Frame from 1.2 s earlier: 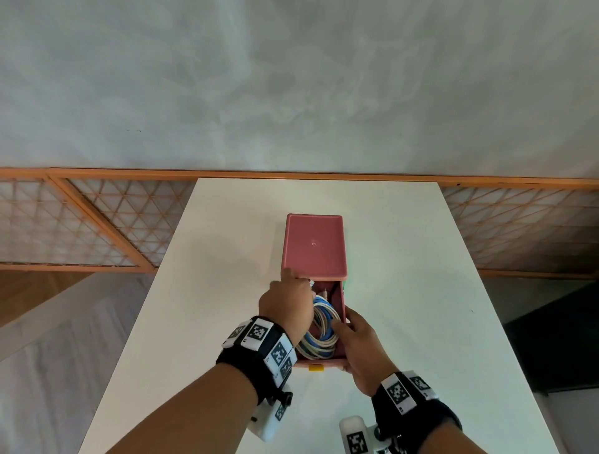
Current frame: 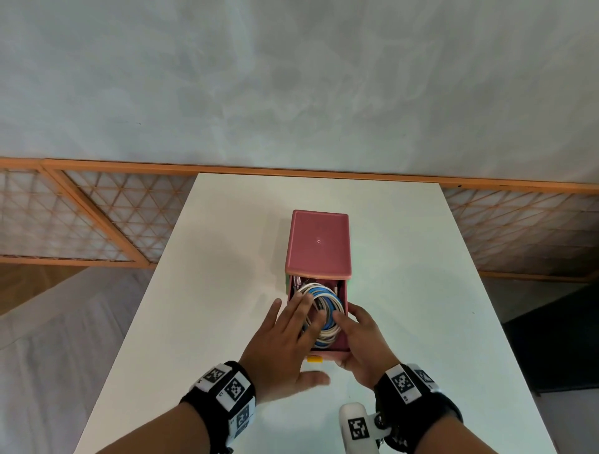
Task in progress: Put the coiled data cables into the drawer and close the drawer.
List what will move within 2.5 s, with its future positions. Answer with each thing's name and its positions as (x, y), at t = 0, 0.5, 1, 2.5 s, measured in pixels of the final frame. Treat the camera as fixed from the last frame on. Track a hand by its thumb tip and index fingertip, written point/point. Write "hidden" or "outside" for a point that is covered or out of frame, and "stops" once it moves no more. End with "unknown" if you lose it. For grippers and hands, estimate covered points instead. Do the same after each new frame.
coiled blue and white data cables: (321, 313) (322, 310) (322, 304) (315, 284)
pink drawer with yellow handle: (323, 352) (326, 349) (320, 338) (317, 292)
left hand: (328, 371)/(320, 312) (296, 337)/(323, 314) (294, 325)/(314, 297) (307, 297)/(276, 241)
right hand: (335, 314)/(333, 303) (349, 291)/(347, 287) (341, 263)/(334, 257) (335, 264)/(341, 247)

